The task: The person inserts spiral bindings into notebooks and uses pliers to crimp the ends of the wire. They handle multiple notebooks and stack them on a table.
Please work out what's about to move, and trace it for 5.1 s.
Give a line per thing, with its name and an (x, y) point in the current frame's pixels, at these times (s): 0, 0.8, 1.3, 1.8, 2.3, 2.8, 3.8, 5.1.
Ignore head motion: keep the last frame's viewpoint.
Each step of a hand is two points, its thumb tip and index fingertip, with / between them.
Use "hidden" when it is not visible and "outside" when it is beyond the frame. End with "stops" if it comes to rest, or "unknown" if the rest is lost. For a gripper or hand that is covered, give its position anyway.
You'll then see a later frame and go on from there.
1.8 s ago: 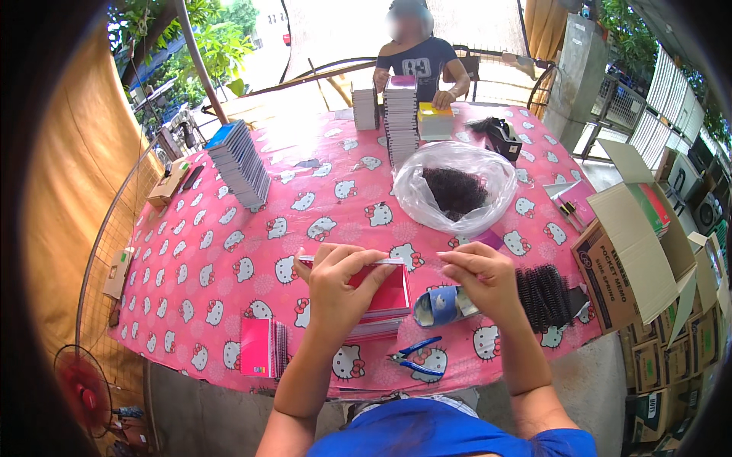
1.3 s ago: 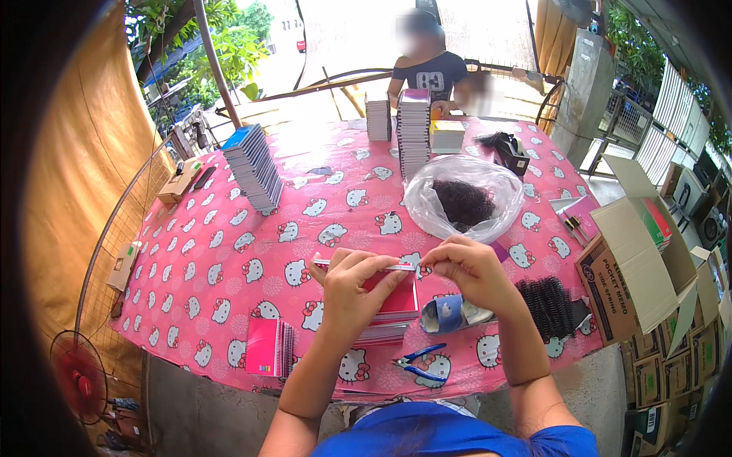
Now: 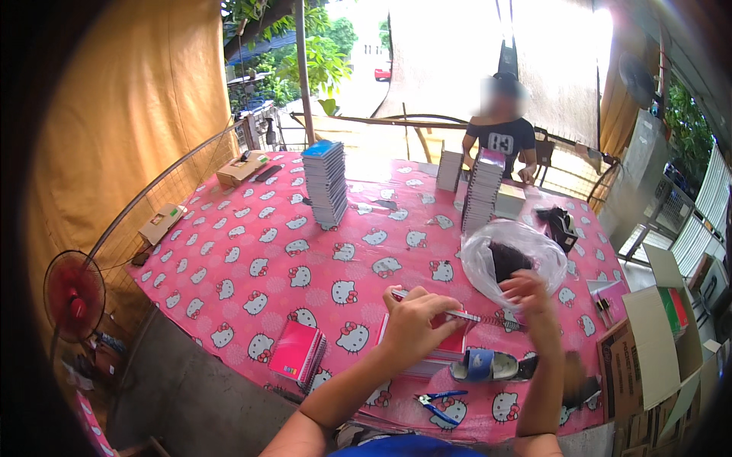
pink notebook: (437, 319) (432, 316) (428, 314) (437, 313) (438, 306) (429, 324) (387, 324) (287, 341)
pink notebook: (444, 343) (444, 343) (444, 343) (444, 343) (444, 343) (444, 343) (444, 343) (430, 320)
blue slide sandal: (485, 366) (518, 276) (516, 281) (451, 277) (472, 277) (479, 349) stops
black spiral coil: (494, 321) (503, 330) (466, 312) (450, 304) (441, 295) (457, 329) (388, 322) hidden
left hand: (457, 323)/(452, 308) (455, 323)/(446, 295) (438, 315)/(426, 293) (422, 309)/(409, 279) (411, 309)/(408, 289) (439, 359)/(439, 353) (357, 338)/(347, 328) (440, 310)/(440, 297)
right hand: (524, 294)/(521, 279) (509, 302)/(509, 284) (489, 296)/(492, 281) (476, 294)/(476, 275) (487, 303)/(489, 287) (441, 410)/(449, 390) (441, 409)/(448, 388) (581, 361)/(586, 356)

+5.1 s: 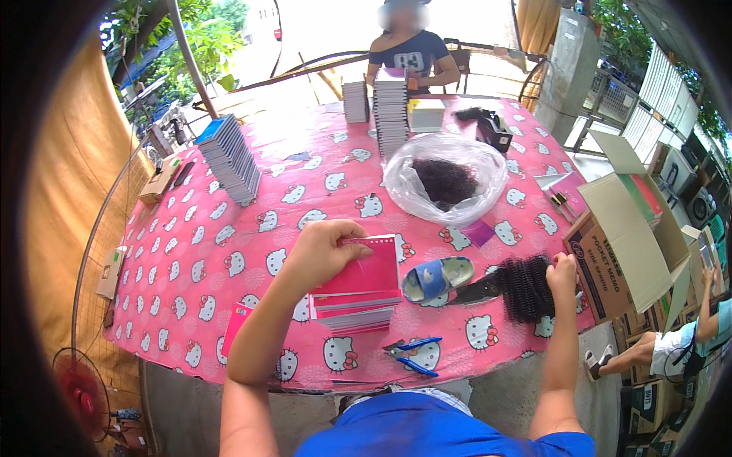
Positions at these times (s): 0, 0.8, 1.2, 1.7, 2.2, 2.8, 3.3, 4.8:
pink notebook: (359, 266) (350, 268) (351, 268) (350, 267) (353, 266) (357, 262) (363, 262) (382, 261)
blue slide sandal: (438, 279) (438, 279) (438, 279) (438, 279) (438, 279) (443, 274) (480, 197) (436, 279)
black spiral coil: (549, 274) (426, 244) (425, 250) (408, 248) (412, 244) (421, 244) (413, 245) (393, 240)
left hand: (366, 253)/(363, 238) (379, 260)/(362, 248) (379, 260)/(364, 248) (379, 263)/(360, 236) (379, 262)/(362, 243) (379, 262)/(363, 241) (381, 263)/(364, 249) (342, 267)/(325, 243)
right hand: (554, 265)/(558, 258) (414, 254)/(413, 240) (412, 256)/(403, 240) (393, 256)/(397, 243) (386, 257)/(394, 247) (454, 290)/(454, 264) (433, 220)/(436, 207) (471, 251)/(482, 217)

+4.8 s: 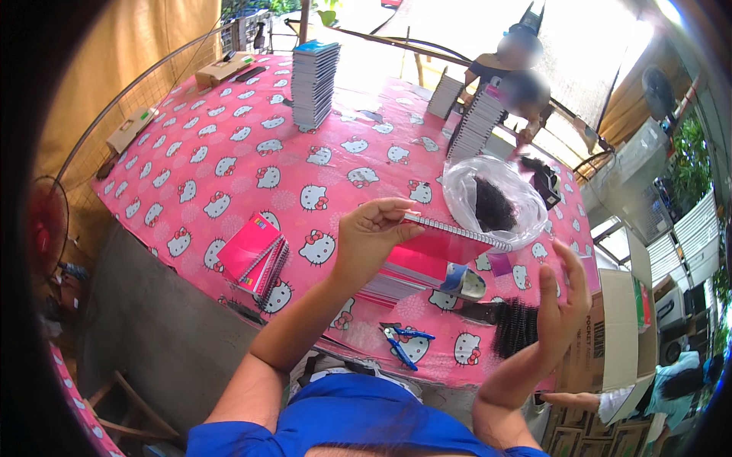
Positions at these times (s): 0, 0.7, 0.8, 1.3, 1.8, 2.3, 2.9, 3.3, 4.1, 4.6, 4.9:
pink notebook: (448, 241) (436, 240) (431, 214) (413, 245) (307, 212) (261, 253) (260, 257) (260, 262) stops
blue-handled pliers: (403, 340) (403, 340) (398, 340) (437, 303) (405, 334) stops
black spiral coil: (457, 230) (459, 231) (462, 215) (434, 253) (285, 190) (280, 261) (244, 251) (245, 254) (243, 254) (242, 257) (244, 261)
left hand: (410, 229)/(406, 200) (431, 238)/(426, 217) (434, 256)/(434, 241) (418, 279)/(415, 269) (258, 218)/(246, 230) (233, 262)/(230, 259) (222, 272)/(237, 264) (224, 277)/(239, 269) (223, 277)/(236, 265) (221, 284)/(241, 278) (231, 280)/(239, 279)
right hand: (521, 268)/(541, 247) (413, 336)/(424, 313) (400, 348)/(410, 324) (432, 319)/(448, 289) (405, 339)/(409, 321) (293, 236)/(294, 228) (286, 221)/(281, 229) (291, 227)/(283, 237) (291, 231)/(277, 236) (300, 239)/(286, 235) (294, 239)/(281, 242)

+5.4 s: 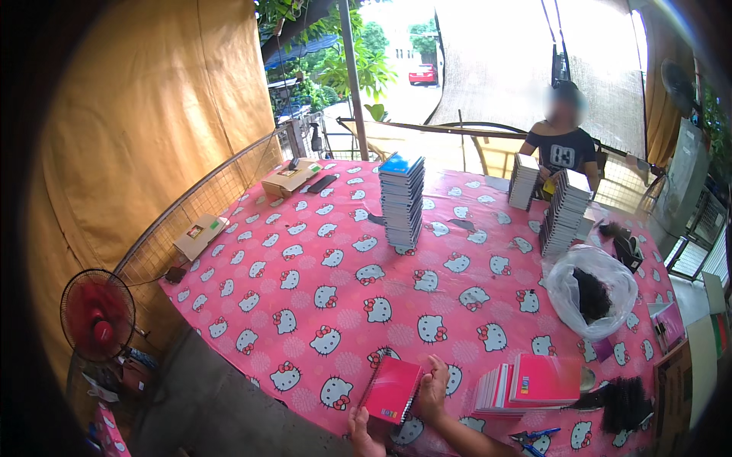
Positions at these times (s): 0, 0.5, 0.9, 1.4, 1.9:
pink notebook: (547, 378) (547, 378) (547, 378) (523, 381) (546, 363)
black spiral coil: hidden hidden hidden (626, 394) (597, 366)
left hand: (357, 407)/(365, 397) (348, 400)/(317, 379) (520, 369)/(517, 336) (551, 365)/(542, 353) (567, 363)/(569, 350)
right hand: (420, 375)/(426, 359) (570, 395)/(584, 382) (610, 399)/(625, 393) (624, 393)/(629, 386) (615, 372)/(617, 356)

